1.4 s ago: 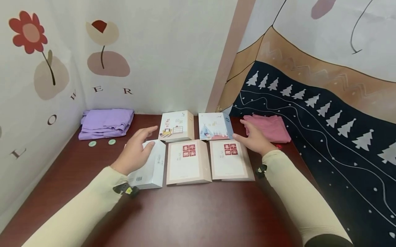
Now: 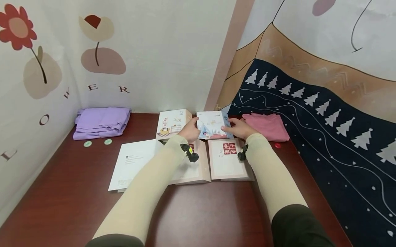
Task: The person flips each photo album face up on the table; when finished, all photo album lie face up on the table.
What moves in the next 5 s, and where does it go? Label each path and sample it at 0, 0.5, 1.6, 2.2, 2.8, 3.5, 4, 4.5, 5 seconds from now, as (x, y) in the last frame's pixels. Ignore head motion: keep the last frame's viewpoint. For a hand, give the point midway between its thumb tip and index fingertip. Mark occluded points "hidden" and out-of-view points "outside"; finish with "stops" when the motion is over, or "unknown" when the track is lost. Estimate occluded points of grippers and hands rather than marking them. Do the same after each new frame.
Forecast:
photo album with blue illustration: (213, 125) (215, 125) (218, 123) (219, 124) (219, 124) (218, 123) (217, 121) (214, 119) (215, 117)
left hand: (193, 124) (194, 124) (200, 124) (199, 124) (199, 124) (201, 122) (203, 122) (202, 116) (203, 109)
right hand: (220, 124) (220, 125) (225, 124) (225, 125) (225, 125) (225, 125) (222, 124) (213, 122) (216, 107)

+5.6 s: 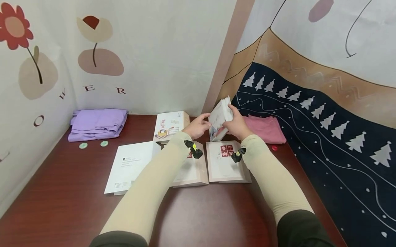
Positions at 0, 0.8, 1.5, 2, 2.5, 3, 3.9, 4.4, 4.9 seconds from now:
photo album with blue illustration: (220, 120) (219, 125) (214, 127) stops
left hand: (205, 119) (199, 126) (195, 125) (183, 119) (161, 117) (147, 126) (153, 128) (152, 128) (154, 125)
right hand: (221, 115) (229, 122) (220, 123) (210, 117) (190, 118) (175, 123) (177, 128) stops

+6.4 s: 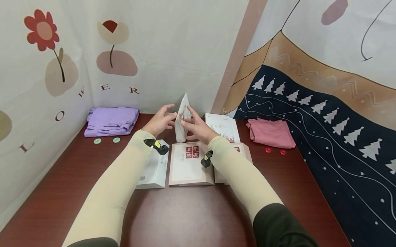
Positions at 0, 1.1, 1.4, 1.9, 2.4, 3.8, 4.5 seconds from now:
left hand: (170, 109) (165, 123) (163, 121) (161, 120) (160, 121) (131, 140) (121, 157)
right hand: (178, 113) (189, 121) (189, 122) (186, 122) (184, 118) (157, 154) (150, 162)

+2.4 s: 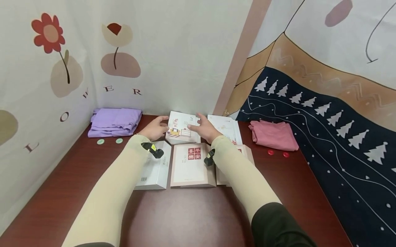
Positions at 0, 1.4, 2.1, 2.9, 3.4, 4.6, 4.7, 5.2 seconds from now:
white photo album with gray lettering: (149, 167) (149, 167) (146, 164) (144, 164) (143, 161) (151, 159) (149, 160) (150, 164)
left hand: (162, 122) (134, 141) (124, 158) (121, 162) (120, 156) (139, 150) (141, 152) (140, 158)
right hand: (186, 119) (159, 155) (152, 163) (151, 165) (151, 162) (149, 154) (148, 154) (151, 161)

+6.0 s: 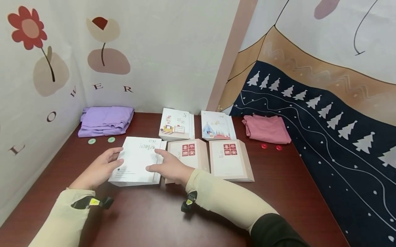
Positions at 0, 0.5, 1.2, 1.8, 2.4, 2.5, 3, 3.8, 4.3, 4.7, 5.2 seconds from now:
beige photo album with red characters: (187, 161) (187, 161) (187, 162) (188, 162) (187, 162) (186, 162) (187, 162) (186, 158) (195, 155) (193, 161) (192, 163)
left hand: (117, 155) (125, 151) (165, 163) (167, 162) (169, 164) (170, 164) (169, 164) (166, 154) (175, 151) (182, 159) (171, 157)
right hand: (144, 159) (158, 151) (188, 151) (193, 155) (194, 155) (194, 155) (194, 155) (189, 158) (193, 149) (196, 152) (201, 155)

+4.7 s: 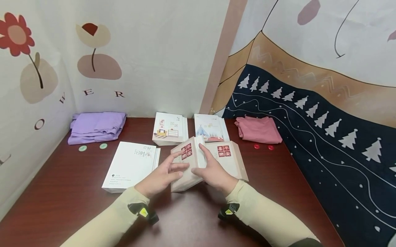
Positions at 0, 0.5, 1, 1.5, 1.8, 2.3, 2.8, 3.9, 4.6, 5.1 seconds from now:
beige photo album with red characters: (187, 163) (186, 165) (180, 164) stops
left hand: (177, 162) (165, 161) (159, 156) (168, 154) (185, 160) (202, 163) (207, 163) (206, 163) (210, 154) (217, 151)
right hand: (191, 155) (195, 158) (188, 157) (204, 151) (219, 152) (230, 157) (229, 158) (227, 159) (224, 156) (229, 148)

